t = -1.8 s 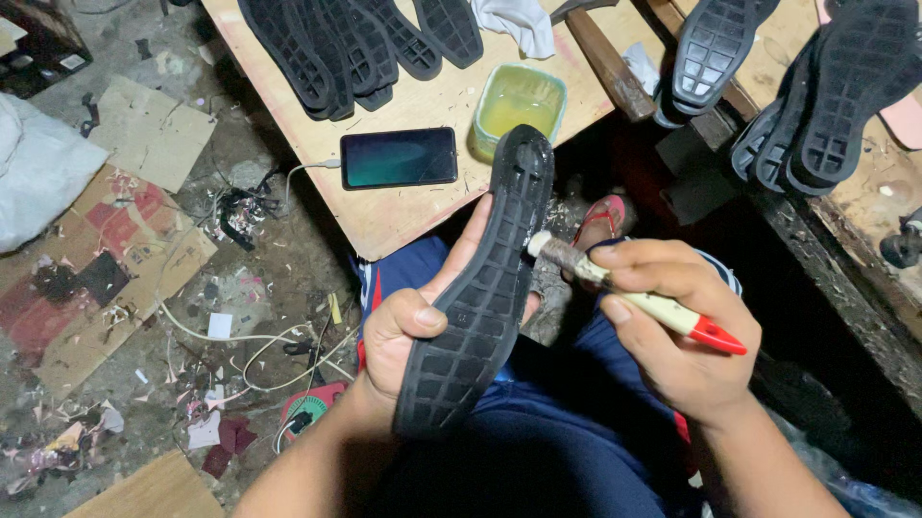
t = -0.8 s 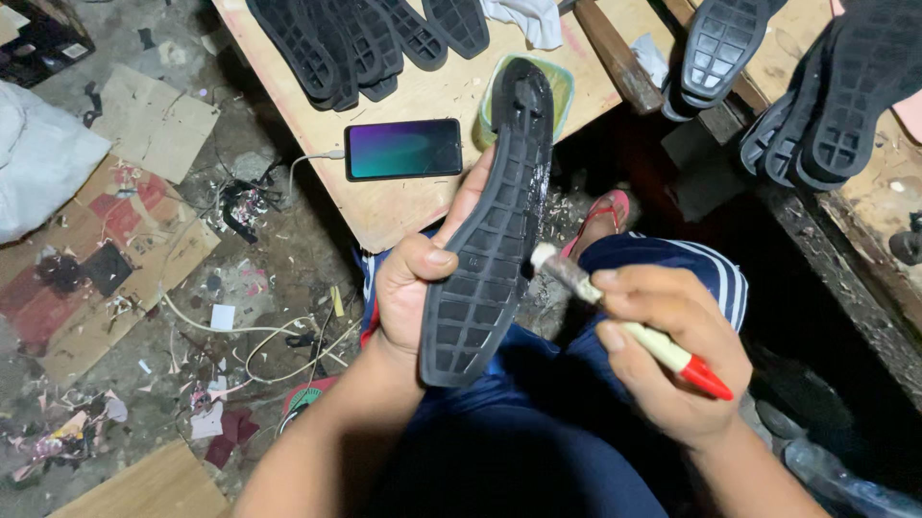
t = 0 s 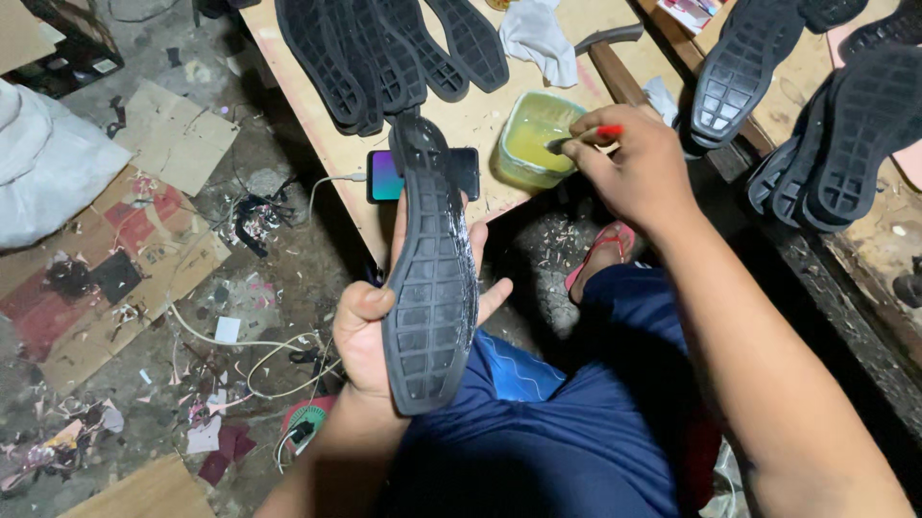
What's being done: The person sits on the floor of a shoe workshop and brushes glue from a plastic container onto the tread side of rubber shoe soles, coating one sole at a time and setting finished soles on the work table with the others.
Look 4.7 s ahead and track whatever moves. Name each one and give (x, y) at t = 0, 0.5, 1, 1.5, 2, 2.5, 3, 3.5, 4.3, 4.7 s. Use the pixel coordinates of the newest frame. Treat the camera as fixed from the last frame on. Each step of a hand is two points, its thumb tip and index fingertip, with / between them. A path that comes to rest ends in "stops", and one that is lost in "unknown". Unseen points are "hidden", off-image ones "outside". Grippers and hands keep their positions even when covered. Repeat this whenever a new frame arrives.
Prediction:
glue brush with red-tipped cream handle: (588, 138) (588, 130) (619, 293) (612, 370) (573, 399) (579, 353) (613, 327) (565, 390) (604, 399) (596, 402)
black rubber shoe sole: (432, 266) (423, 261) (456, 216) (473, 214) (479, 208) (539, 253) (540, 241) (526, 235) (514, 228) (505, 226)
left hand: (377, 301)/(417, 182) (373, 300)/(404, 182) (412, 262)/(422, 139) (429, 261)/(446, 134) (439, 247)/(450, 132) (468, 232)/(540, 178) (472, 227)/(537, 168) (448, 203)/(516, 167) (422, 189)/(503, 151) (407, 192)/(494, 149)
right hand: (570, 149)/(581, 130) (582, 134)/(590, 118) (608, 297)/(613, 277) (573, 371)/(580, 355) (540, 406)/(553, 383) (564, 375)/(561, 344) (584, 338)/(592, 312) (543, 400)/(540, 371) (591, 418)/(590, 401) (585, 414)/(582, 396)

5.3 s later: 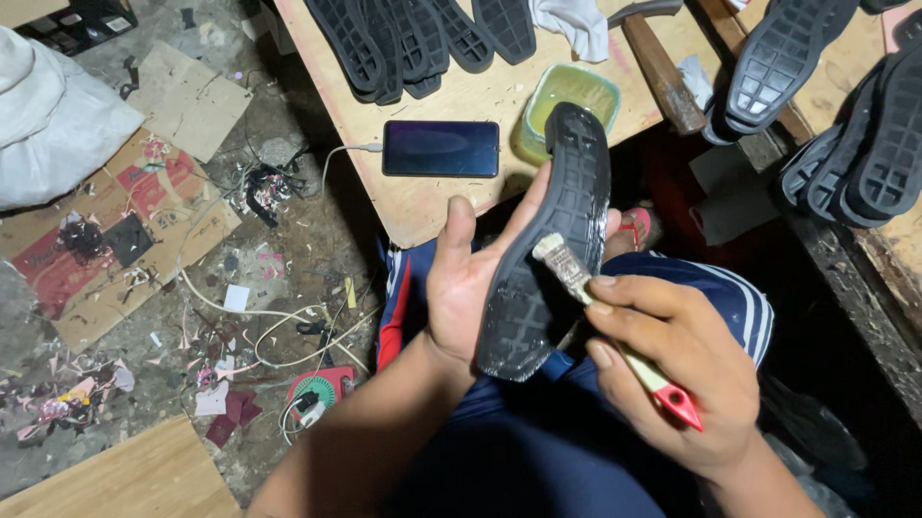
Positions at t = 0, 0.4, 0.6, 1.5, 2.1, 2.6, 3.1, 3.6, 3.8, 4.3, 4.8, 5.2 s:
glue brush with red-tipped cream handle: (615, 328) (568, 369) (578, 355) (599, 106) (648, 147) (624, 227) (594, 323) (633, 278) (648, 276) (626, 293) (591, 323) (655, 241)
black rubber shoe sole: (553, 245) (554, 252) (561, 261) (447, 271) (453, 274) (511, 278) (504, 276) (510, 302) (511, 304) (522, 288) (508, 279) (512, 297)
left hand: (450, 198)/(570, 159) (441, 208)/(568, 175) (445, 214)/(570, 194) (322, 237)/(452, 181) (345, 233)/(465, 184) (421, 269)/(516, 190) (411, 256)/(507, 196) (409, 259)/(537, 225) (407, 254)/(539, 229) (429, 237)/(545, 209) (416, 219)/(526, 190) (416, 238)/(540, 215)
right hand: (598, 349)/(605, 314) (556, 381)/(554, 346) (561, 370)/(561, 344) (585, 117)/(593, 101) (637, 137)/(639, 130) (609, 224)/(612, 212) (568, 333)/(570, 316) (609, 287)/(622, 263) (611, 290)/(625, 268) (602, 304)/(610, 290) (564, 331)/(570, 320) (640, 258)/(649, 242)

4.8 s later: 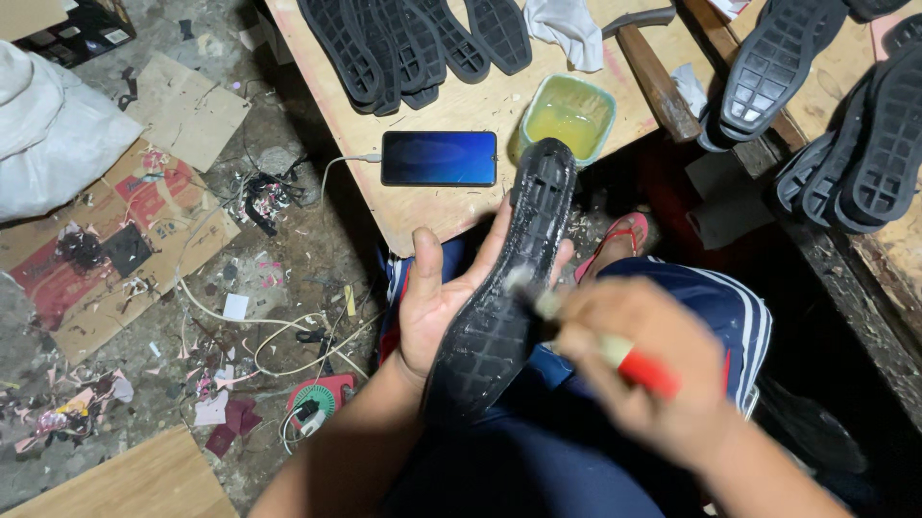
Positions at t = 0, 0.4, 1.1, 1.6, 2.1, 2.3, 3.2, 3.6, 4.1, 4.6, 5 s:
glue brush with red-tipped cream handle: (591, 332) (652, 249) (577, 334) (599, 332) (604, 305) (530, 400) (545, 378) (554, 384) (563, 437) (633, 341) (652, 321)
black rubber shoe sole: (507, 288) (512, 306) (515, 241) (515, 248) (530, 268) (530, 263) (517, 213) (514, 202) (496, 195) (499, 215) (509, 241)
left hand: (415, 230)/(524, 200) (415, 249)/(538, 224) (432, 173)/(521, 143) (425, 185)/(523, 146) (448, 203)/(548, 176) (442, 200)/(540, 167) (430, 149)/(522, 120) (421, 142)/(504, 112) (400, 138)/(488, 97) (395, 160)/(497, 109) (401, 184)/(508, 140)
right hand: (564, 340)/(569, 330) (637, 266)/(646, 251) (556, 344)/(563, 333) (578, 337)/(578, 327) (586, 313)/(592, 288) (518, 413)/(513, 392) (537, 399)/(531, 375) (547, 404)/(544, 385) (547, 441)/(535, 395) (641, 351)/(631, 334) (666, 322)/(654, 309)

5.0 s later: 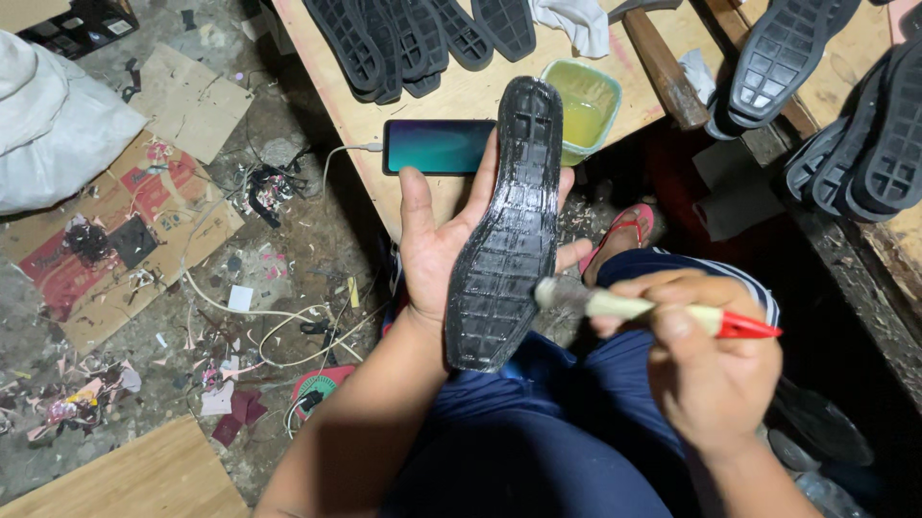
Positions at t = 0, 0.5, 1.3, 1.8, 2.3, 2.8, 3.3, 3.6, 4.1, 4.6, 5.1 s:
glue brush with red-tipped cream handle: (655, 311) (635, 296) (692, 242) (765, 222) (747, 216) (749, 225) (753, 216) (751, 241) (700, 250) (583, 353) (569, 360)
black rubber shoe sole: (511, 230) (509, 258) (506, 304) (500, 335) (511, 348) (511, 349) (503, 343) (501, 344) (499, 316) (502, 305) (495, 309)
left hand: (402, 173)/(510, 127) (402, 201)/(510, 162) (397, 248)/(531, 212) (390, 273)/(532, 251) (409, 289)/(545, 273) (421, 286)/(552, 268) (404, 284)/(538, 267) (401, 279)/(538, 264) (407, 253)/(521, 229) (411, 242)/(519, 217) (409, 249)/(516, 220)
right hand: (670, 312)/(658, 299) (625, 301)/(634, 280) (688, 245)/(692, 231) (754, 220)/(751, 218) (733, 218)/(736, 214) (725, 219)/(730, 214) (749, 209)/(756, 207) (742, 236)/(755, 232) (691, 266)/(697, 247) (566, 376)/(572, 362) (553, 387)/(561, 370)

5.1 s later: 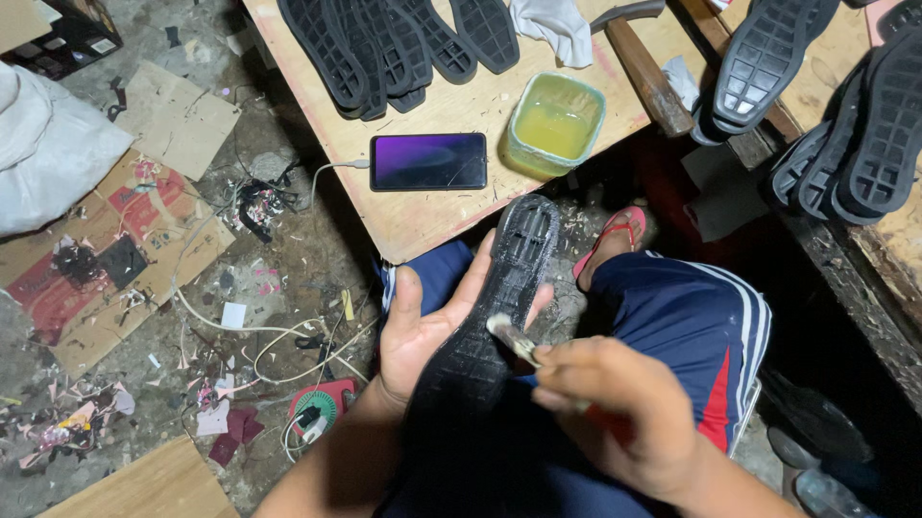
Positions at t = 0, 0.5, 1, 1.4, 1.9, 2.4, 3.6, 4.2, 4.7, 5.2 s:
glue brush with red-tipped cream handle: (562, 380) (641, 141) (579, 93) stops
black rubber shoe sole: (487, 325) (466, 336) (470, 315) (524, 298) (668, 365) outside outside outside outside outside
left hand: (398, 268)/(505, 233) (372, 279)/(480, 241) (369, 269)/(480, 230) (484, 264)/(528, 202) (610, 280)/(637, 265) (544, 235)/(546, 248) (525, 232)/(525, 240) stops
right hand: (548, 403)/(555, 386) (675, 138)/(671, 136) (603, 71)/(612, 67) (640, 218)/(572, 230) (773, 412)/(667, 319) outside outside outside outside outside

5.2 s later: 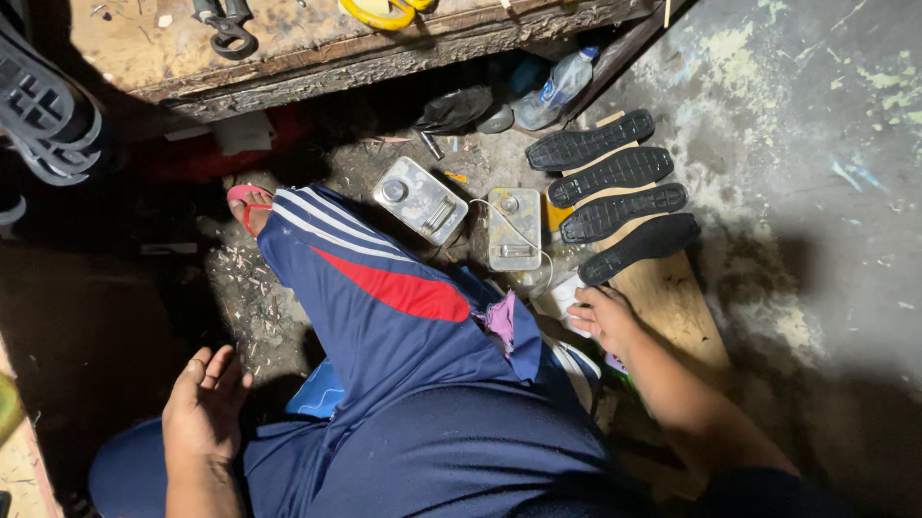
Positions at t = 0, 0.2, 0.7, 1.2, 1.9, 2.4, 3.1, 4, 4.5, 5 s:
glue brush with red-tipped cream handle: outside outside outside outside outside outside outside (91, 502) outside outside
black rubber shoe sole: outside outside outside outside outside (242, 499) (264, 490) outside (152, 500) (176, 510)
left hand: (193, 362)/(208, 350) (194, 362)/(208, 350) (207, 361)/(221, 344) (212, 412)/(213, 386) (236, 489)/(226, 447) outside/(156, 458) outside/(191, 459) outside/(7, 517) outside/(29, 500) outside
right hand: (572, 282)/(568, 278) (569, 279)/(567, 275) (520, 273)/(514, 271) (131, 271)/(112, 241) outside (188, 450)/(186, 446) outside (163, 425)/(151, 441) (203, 473)/(115, 483) (351, 443)/(283, 464)

